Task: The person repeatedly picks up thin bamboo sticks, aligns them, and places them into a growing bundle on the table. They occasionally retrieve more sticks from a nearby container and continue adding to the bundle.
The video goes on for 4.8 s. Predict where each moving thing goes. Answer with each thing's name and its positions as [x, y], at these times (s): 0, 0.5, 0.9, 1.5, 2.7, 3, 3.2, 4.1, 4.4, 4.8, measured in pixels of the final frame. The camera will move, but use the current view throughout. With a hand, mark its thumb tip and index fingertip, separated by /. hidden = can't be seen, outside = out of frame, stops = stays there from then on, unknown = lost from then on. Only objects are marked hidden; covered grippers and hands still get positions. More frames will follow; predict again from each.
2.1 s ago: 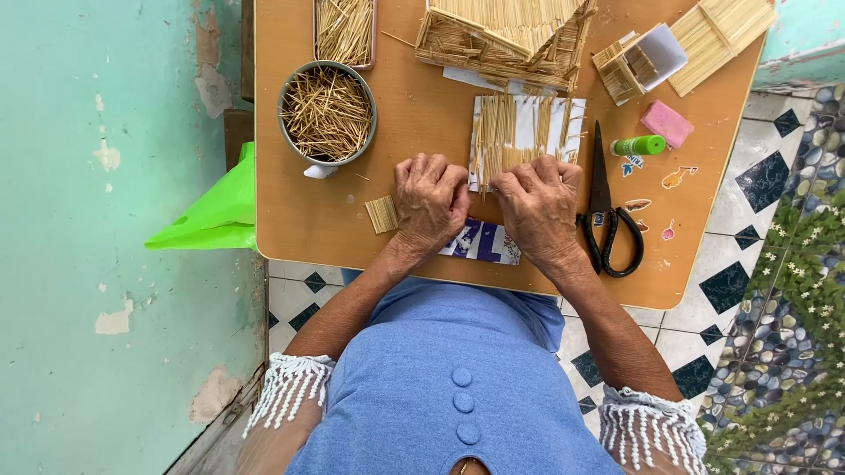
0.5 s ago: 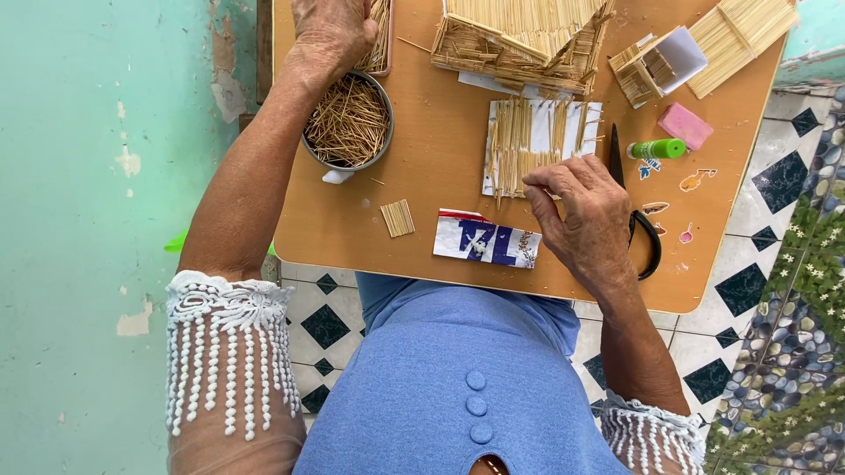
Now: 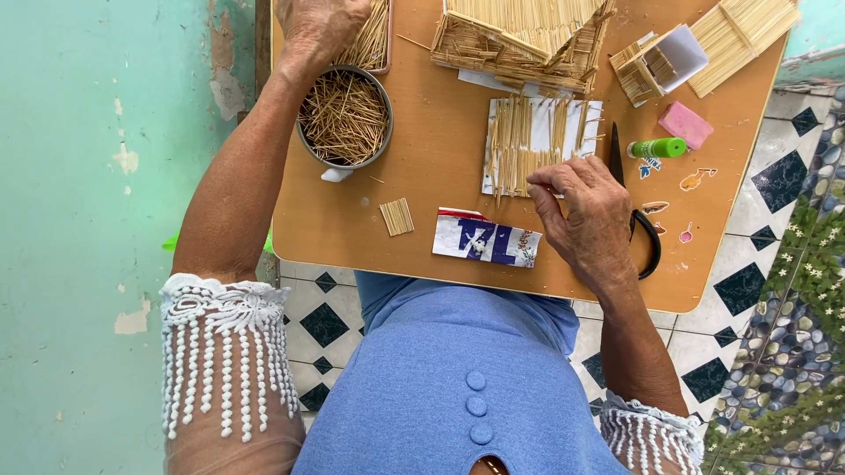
thin bamboo stick: hidden hidden [476, 171] [479, 204] [488, 213] [498, 218] [496, 225] [492, 216] stops
left hand: [345, 7]/[339, 9] [360, 18]/[359, 5] [482, 125]/[480, 131] [482, 181]/[479, 180] [463, 176]/[461, 175] [332, 20]/[335, 39] unknown
right hand: [532, 179]/[535, 181] [529, 179]/[529, 181] [500, 207]/[494, 199] [475, 214]/[478, 222] [485, 228]/[489, 227] [500, 239]/[503, 239] [498, 244]/[501, 243] [495, 236]/[497, 238] [490, 231]/[495, 231] [489, 228]/[495, 228]

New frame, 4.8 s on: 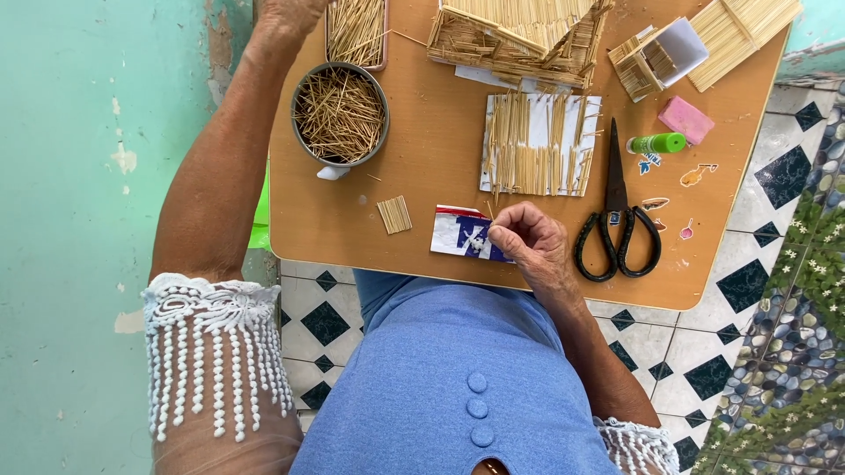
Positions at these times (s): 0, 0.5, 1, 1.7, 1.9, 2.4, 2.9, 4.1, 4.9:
thin bamboo stick: [490, 211] [486, 196] [480, 177] [468, 209] [474, 206] [491, 199] [498, 197] [467, 171] [472, 170]
thin bamboo stick: hidden hidden [481, 166] [472, 204] [476, 203] [485, 202] [495, 200] hidden hidden
right hand: [487, 226]/[493, 226] [491, 200]/[491, 203] [476, 188]/[483, 188] [456, 223]/[464, 229] [465, 216]/[472, 223] [498, 201]/[497, 195] [508, 177]/[508, 181] [505, 127]/[510, 140] [505, 127]/[510, 138]

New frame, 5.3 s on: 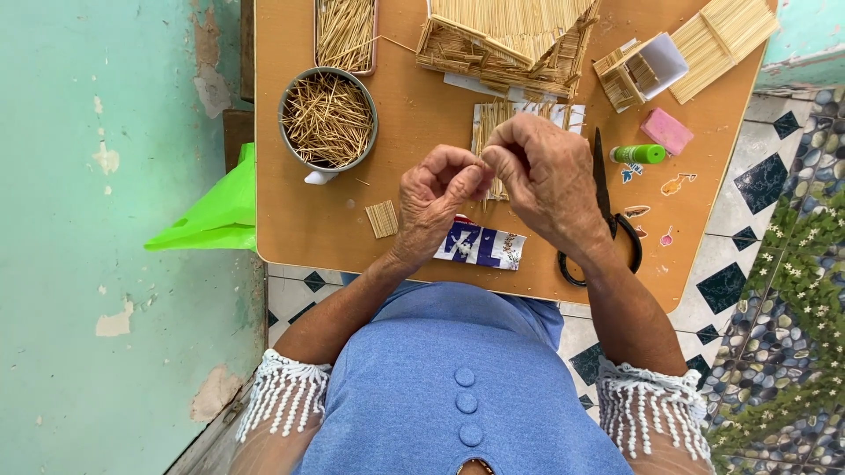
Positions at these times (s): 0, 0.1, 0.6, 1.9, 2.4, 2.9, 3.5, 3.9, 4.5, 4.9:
thin bamboo stick: [477, 185] [481, 188] [502, 201] [471, 188] [479, 189] hidden hidden hidden hidden hidden
thin bamboo stick: hidden hidden [498, 191] [462, 174] [474, 181] hidden hidden hidden hidden hidden
left hand: [485, 165]/[487, 165] [490, 168]/[491, 169] [495, 185]/[495, 186] [459, 179]/[469, 180] [469, 179]/[481, 178] [440, 191]/[450, 199] [456, 204]/[463, 213] [460, 207]/[466, 215] [468, 208]/[472, 218] [456, 203]/[463, 213]
right hand: [490, 140]/[497, 153] [490, 143]/[496, 153] [517, 196]/[529, 205] [488, 199]/[493, 210] [489, 199]/[494, 206] [486, 236]/[486, 232] [495, 241]/[498, 243] [492, 235]/[497, 245] [501, 242]/[508, 246] [527, 217]/[523, 220]

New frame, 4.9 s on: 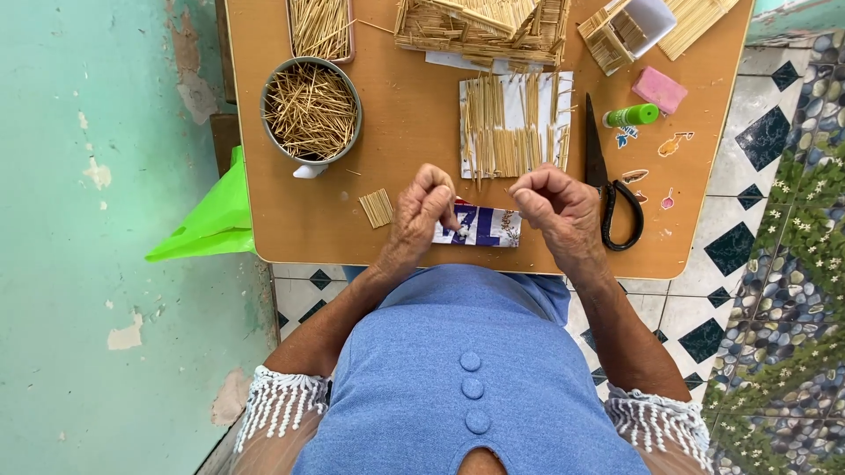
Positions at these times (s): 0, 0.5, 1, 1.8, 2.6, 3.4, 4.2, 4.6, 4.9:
left hand: [445, 184]/[453, 194] [458, 165]/[465, 171] [427, 141]/[435, 144] [433, 137]/[439, 114] [502, 189]/[511, 178] [502, 172]/[498, 167] [500, 174]/[498, 171] [501, 186]/[500, 180] [507, 190]/[504, 186]
right hand: [517, 192]/[514, 195] [528, 176]/[512, 179] [529, 176]/[509, 165] [537, 180]/[522, 166] [507, 178]/[532, 144] [515, 173]/[513, 159] [515, 173]/[512, 161] [520, 178]/[510, 172] [516, 177]/[514, 173]

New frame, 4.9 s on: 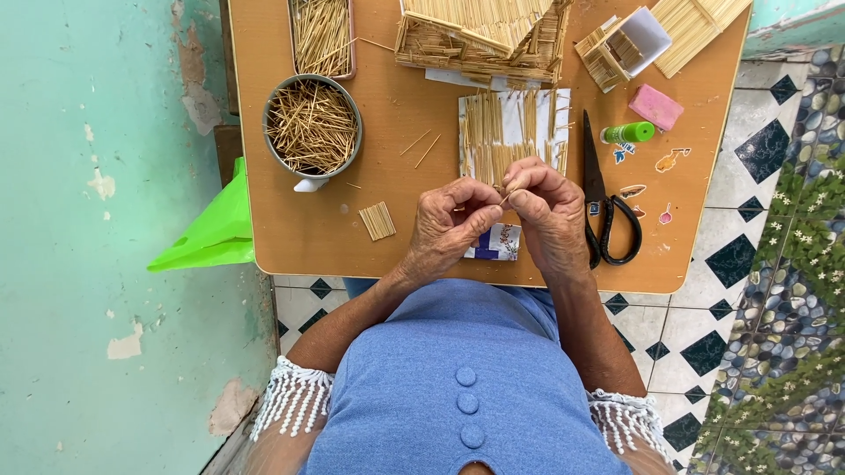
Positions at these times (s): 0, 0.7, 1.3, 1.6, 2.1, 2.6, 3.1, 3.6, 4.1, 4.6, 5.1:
right hand: [513, 192]/[512, 188] [524, 186]/[520, 188] [521, 187]/[519, 190] [513, 192]/[510, 193] [521, 188]/[510, 188] [519, 188]/[514, 181] [509, 189]/[507, 191] [500, 196]/[499, 196] [497, 205]/[496, 200] [496, 208]/[515, 199] [508, 202]/[505, 193]

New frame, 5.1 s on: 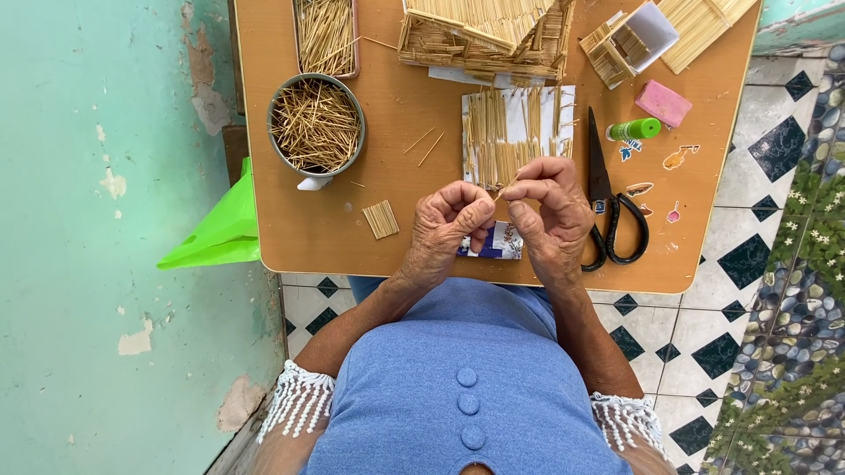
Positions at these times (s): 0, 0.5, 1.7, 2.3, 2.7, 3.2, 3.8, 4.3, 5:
thin bamboo stick: [506, 189] [514, 188] [512, 202] [513, 203] [503, 207] [509, 215] [508, 147] [480, 137] [472, 149]
left hand: [494, 201]/[492, 209] [496, 205]/[496, 213] [492, 214]/[493, 220] [493, 212]/[497, 224] [490, 212]/[492, 222] [488, 227]/[490, 235] [457, 209]/[456, 199] [457, 198]/[455, 189] [462, 198]/[456, 186]
right hand: [509, 201]/[506, 192] [510, 203]/[502, 192] [526, 190]/[528, 186] [532, 185]/[527, 189] [494, 217]/[495, 213] [514, 206]/[523, 199] [510, 146]/[517, 144] [485, 134]/[483, 128] [479, 143]/[477, 135]

